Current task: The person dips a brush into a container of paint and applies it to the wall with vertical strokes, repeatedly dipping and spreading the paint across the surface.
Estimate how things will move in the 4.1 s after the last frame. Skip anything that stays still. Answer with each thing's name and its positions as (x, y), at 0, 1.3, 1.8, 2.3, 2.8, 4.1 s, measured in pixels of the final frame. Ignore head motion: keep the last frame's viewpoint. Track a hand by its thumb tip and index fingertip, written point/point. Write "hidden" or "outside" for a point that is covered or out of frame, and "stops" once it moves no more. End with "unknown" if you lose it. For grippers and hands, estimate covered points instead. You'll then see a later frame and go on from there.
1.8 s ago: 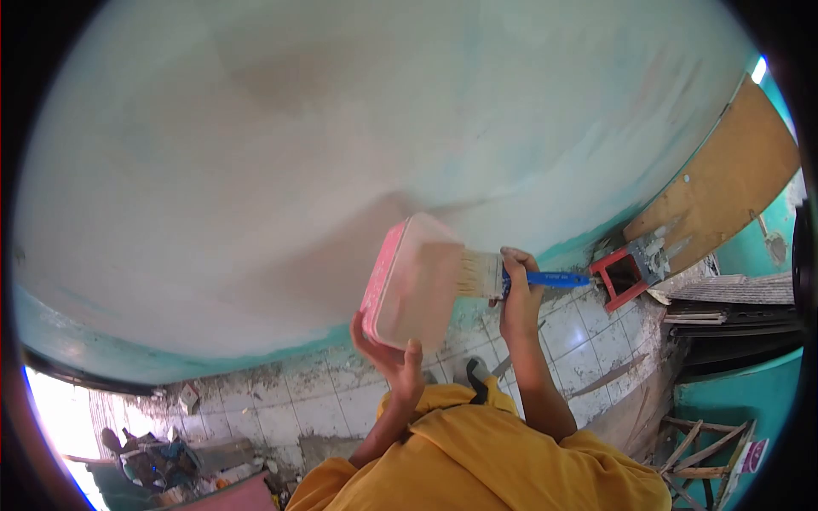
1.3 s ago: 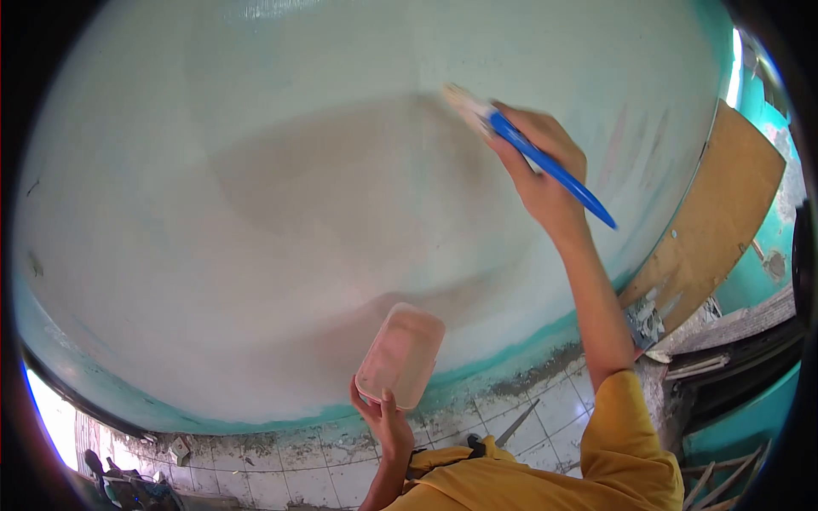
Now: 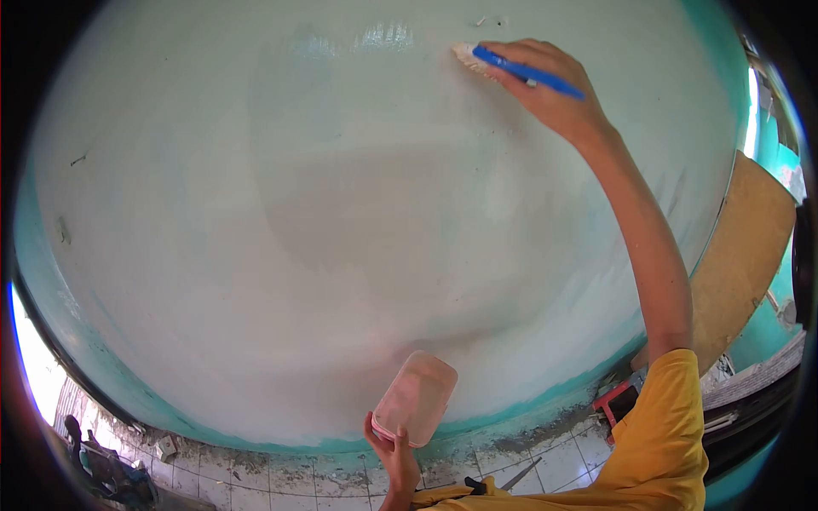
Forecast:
pink plastic paint container: (415, 399) (412, 403) (412, 402) (412, 401) (413, 404) (438, 401)
blue-handled paintbrush: (514, 69) (494, 100) (531, 93) (527, 191) (516, 268) (498, 405)
right hand: (496, 70)/(490, 58) (478, 101)/(468, 80) (510, 96)/(503, 81) (502, 196)/(496, 188) (506, 272)/(494, 261) (479, 390)/(483, 386)

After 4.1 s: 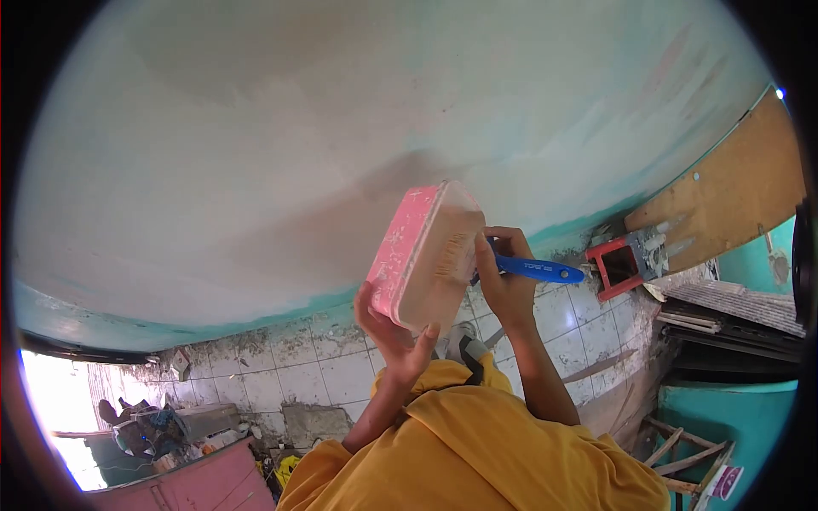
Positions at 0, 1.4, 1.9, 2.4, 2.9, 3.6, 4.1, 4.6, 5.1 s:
blue-handled paintbrush: (507, 264) (660, 50) (571, 43) (571, 15) hidden hidden hidden outside (571, 5)
left hand: (436, 325)/(358, 282) (397, 306)/(350, 276) (395, 305)/(350, 278) unknown
right hand: (481, 241)/(486, 234) (624, 23)/(630, 6) (556, 44)/(544, 18) (554, 10)/outside unknown

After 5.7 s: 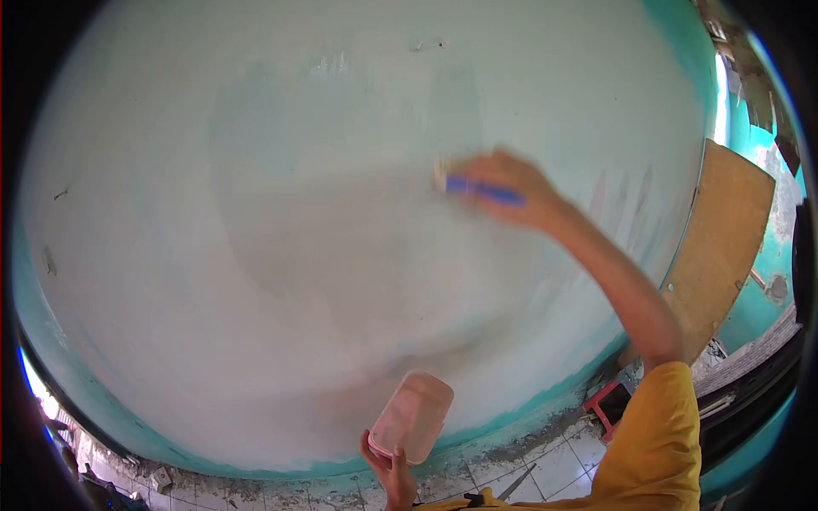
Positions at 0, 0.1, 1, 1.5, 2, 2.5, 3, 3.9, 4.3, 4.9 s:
pink plastic paint container: (412, 418) (412, 417) (412, 415) (414, 421) (415, 421) (463, 382) (502, 383) (473, 380) (448, 387) (444, 394)
blue-handled paintbrush: (477, 189) (476, 256) (521, 148) (513, 251) (507, 279) (544, 367) (547, 376) (583, 265) (520, 233) (539, 127)
left hand: (397, 448)/(364, 431) (398, 447)/(365, 431) (398, 444)/(365, 431) (401, 449)/(369, 436) (403, 450)/(370, 437) (463, 417)/(412, 402) (520, 420)/(460, 404) (476, 413)/(426, 404) (443, 419)/(399, 407) (434, 423)/(395, 408)
right hand: (465, 196)/(455, 180) (471, 254)/(457, 240) (499, 152)/(492, 142) (499, 258)/(488, 249) (500, 274)/(492, 260) (526, 358)/(524, 346) (527, 368)/(532, 363) (567, 256)/(568, 240) (512, 230)/(508, 215) (524, 126)/(518, 110)

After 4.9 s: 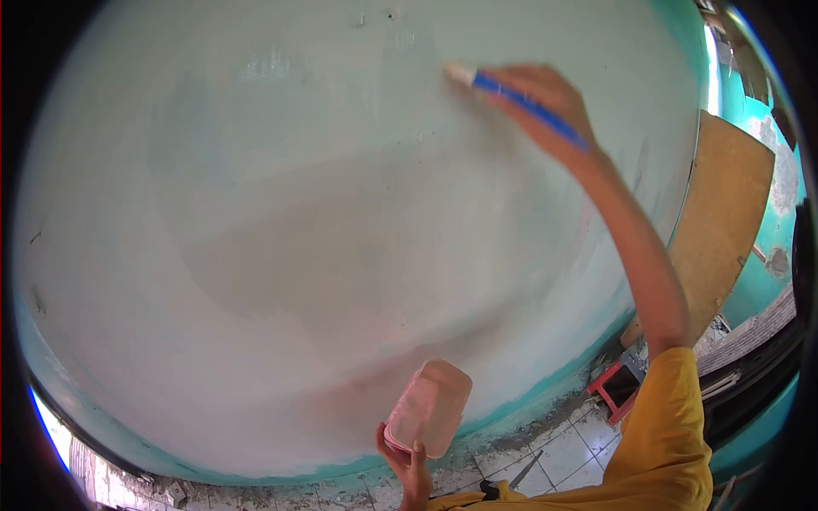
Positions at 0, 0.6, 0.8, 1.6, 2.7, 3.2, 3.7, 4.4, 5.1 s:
pink plastic paint container: (428, 409) (439, 410) stops
blue-handled paintbrush: (514, 98) (521, 41) (506, 182) (499, 252) (545, 82) (535, 229) (514, 240) (495, 200) (493, 144)
right hand: (494, 98)/(485, 79) (490, 55)/(487, 39) (493, 177)/(483, 161) (491, 250)/(477, 236) (517, 93)/(510, 80) (518, 239)/(505, 230) (501, 238)/(491, 226) (480, 196)/(471, 182) (477, 146)/(465, 129)

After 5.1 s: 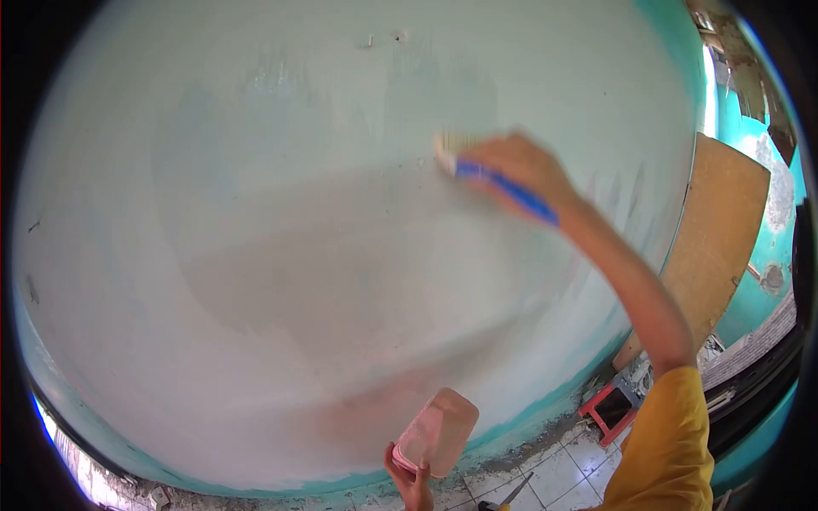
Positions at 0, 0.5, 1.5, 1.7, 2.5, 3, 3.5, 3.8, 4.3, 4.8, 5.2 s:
pink plastic paint container: (436, 433) (435, 433) (451, 430) (464, 421) (535, 417) (532, 421) (490, 416) (472, 416) stops
blue-handled paintbrush: (492, 178) (542, 87) (523, 270) (558, 320) (582, 415) (599, 414) (604, 259) (545, 234) (566, 155) (537, 293) (565, 120)
left hand: (422, 460)/(391, 443) (422, 459)/(392, 444) (441, 460)/(402, 445) (457, 453)/(411, 439) (551, 459)/(487, 442) (545, 456)/(485, 445) (495, 452)/(441, 441) (475, 450)/(424, 440) (467, 451)/(418, 436) (462, 448)/(423, 434) (464, 449)/(428, 434)
right hand: (476, 179)/(466, 162) (518, 88)/(513, 73) (512, 270)/(507, 256) (536, 325)/(535, 307) (562, 414)/(565, 399) (583, 408)/(580, 400) (585, 256)/(591, 228) (541, 233)/(536, 216) (549, 159)/(537, 146) (531, 295)/(516, 285) (552, 116)/(543, 102)

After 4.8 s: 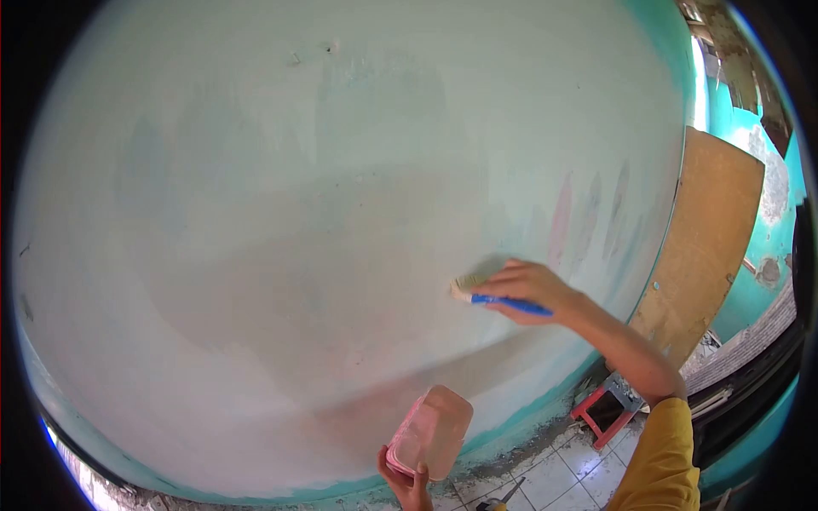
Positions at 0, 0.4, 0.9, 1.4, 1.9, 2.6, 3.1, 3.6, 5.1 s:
pink plastic paint container: (429, 433) (436, 433) (436, 433) (427, 437) (436, 441) (466, 449) (481, 447) hidden (401, 455)
blue-handled paintbrush: (498, 301) (518, 104) (505, 132) (495, 270) (498, 165) (520, 198) (518, 123) (492, 278) (455, 245)
left hand: (421, 464)/(384, 446) (425, 464)/(390, 447) (423, 465)/(389, 448) (417, 469)/(382, 450) (430, 475)/(386, 458) (467, 480)/(420, 473) (484, 479)/(433, 475) unknown
right hand: (492, 303)/(473, 293) (502, 101)/(490, 86) (479, 138)/(469, 123) (486, 275)/(468, 266) (490, 164)/(477, 146) (512, 196)/(501, 180) (503, 130)/(490, 117) (487, 285)/(467, 275) (441, 253)/(419, 245)

